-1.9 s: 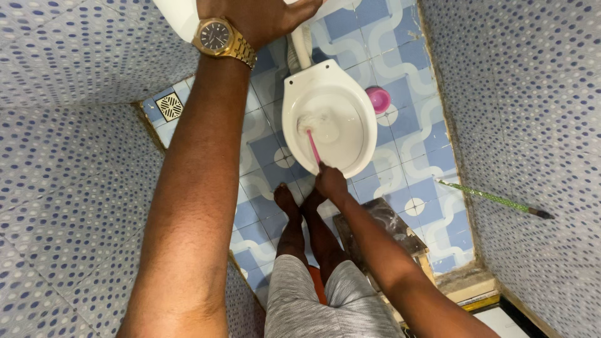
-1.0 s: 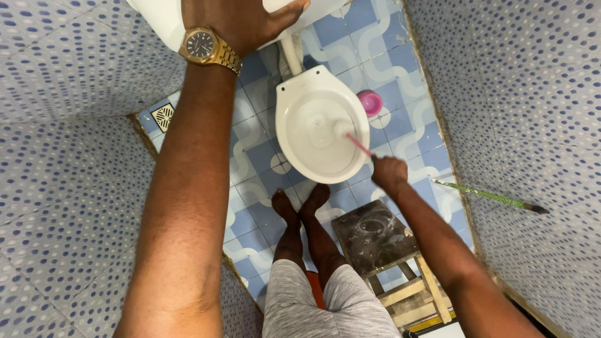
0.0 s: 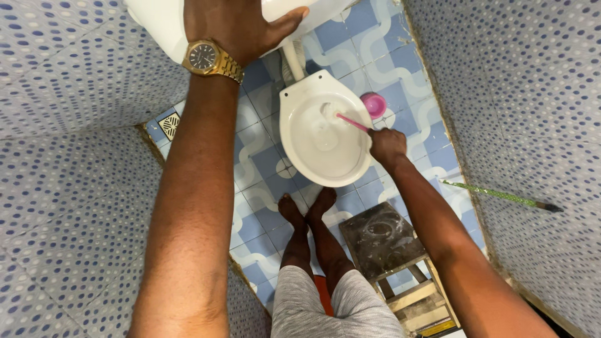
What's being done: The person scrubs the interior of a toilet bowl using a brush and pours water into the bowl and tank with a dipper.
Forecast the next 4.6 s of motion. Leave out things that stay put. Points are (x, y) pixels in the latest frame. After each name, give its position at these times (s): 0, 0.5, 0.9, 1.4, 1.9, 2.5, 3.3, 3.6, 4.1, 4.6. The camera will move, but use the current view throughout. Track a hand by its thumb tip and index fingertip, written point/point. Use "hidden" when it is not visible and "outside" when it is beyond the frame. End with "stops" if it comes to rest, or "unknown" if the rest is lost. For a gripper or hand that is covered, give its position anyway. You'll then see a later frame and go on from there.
pink toilet brush with white bristles: (352, 122) (361, 154) (353, 132) (356, 146) (356, 152) (357, 147) (355, 177) (323, 177) (340, 190) (351, 187)
right hand: (378, 143)/(368, 130) (385, 171)/(378, 163) (376, 155)/(371, 147) (376, 162)/(371, 156) (377, 166)/(372, 160) (380, 165)/(374, 158) (370, 194)/(368, 189) (331, 198)/(330, 192) (355, 212)/(351, 204) (362, 211)/(358, 203)

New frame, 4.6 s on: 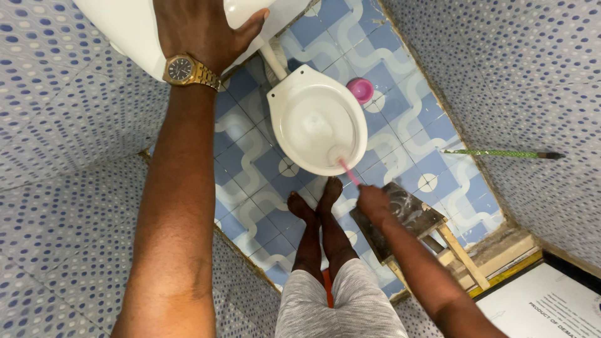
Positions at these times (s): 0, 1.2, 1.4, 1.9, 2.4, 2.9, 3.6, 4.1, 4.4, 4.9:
pink toilet brush with white bristles: (349, 173) (319, 174) (310, 164) (328, 124) (354, 172) (339, 139) (321, 175) (338, 179) (312, 174) (316, 182)
right hand: (364, 194)/(359, 187) (326, 196)/(325, 190) (318, 189)/(316, 181) (336, 137)/(338, 130) (358, 194)/(360, 187) (345, 155)/(346, 151) (332, 200)/(331, 191) (343, 205)/(343, 203) (317, 201)/(318, 191) (321, 207)/(323, 195)

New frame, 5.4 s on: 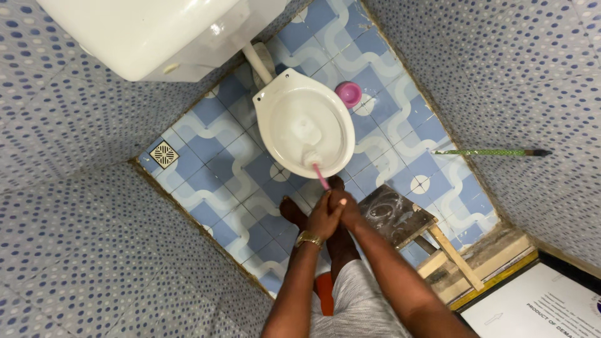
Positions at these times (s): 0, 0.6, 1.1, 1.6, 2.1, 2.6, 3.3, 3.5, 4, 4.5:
pink toilet brush with white bristles: (321, 177) (315, 176) (328, 173) (320, 174) (318, 179) (312, 174) (319, 170) (327, 171) (329, 166) (318, 165)
left hand: (344, 202)/(328, 189) (343, 200)/(335, 192) (347, 194)/(337, 184) (330, 188)/(330, 189) (320, 197)/(324, 198) (313, 198)/(311, 195) (323, 188)/(321, 187) (329, 189)/(329, 188) (332, 184)/(329, 184) (331, 183)/(322, 179)
right hand: (330, 202)/(331, 201) (323, 203)/(324, 202) (335, 195)/(337, 194) (321, 200)/(324, 195) (317, 212)/(316, 199) (294, 101)/(290, 86) outside outside outside outside

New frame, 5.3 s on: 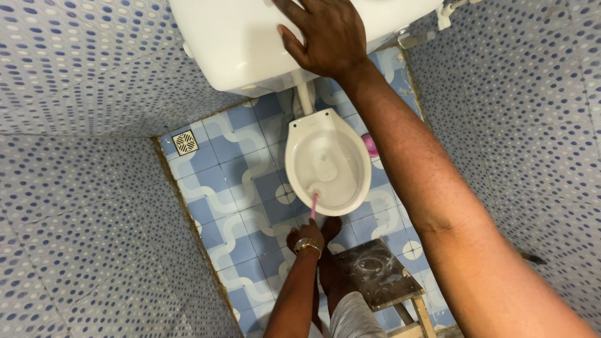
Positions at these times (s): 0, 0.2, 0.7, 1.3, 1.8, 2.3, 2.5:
pink toilet brush with white bristles: (314, 206) (326, 216) (313, 208) (340, 214) (321, 214) (342, 219) (344, 216)
left hand: (316, 232)/(311, 225) (322, 240)/(320, 236) (313, 236)/(307, 227) (345, 235)/(342, 231) (330, 234)/(324, 228) (352, 241)/(347, 236) (355, 239)/(348, 233)
right hand: (286, 26)/outside (286, 25)/outside (285, 27)/outside (270, 35)/(263, 6) (265, 40)/(256, 16) (263, 44)/(257, 27) (264, 44)/(257, 25)

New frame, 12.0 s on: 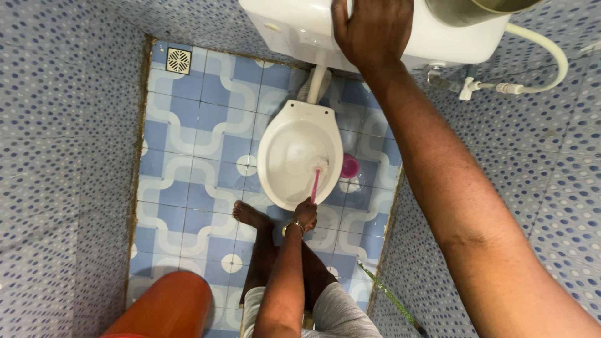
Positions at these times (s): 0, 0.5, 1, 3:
pink toilet brush with white bristles: (316, 184) (310, 175) (311, 176) (286, 163)
left hand: (315, 206)/(316, 200) (310, 198)/(305, 189) (310, 200)/(305, 190) (289, 183)/(281, 176)

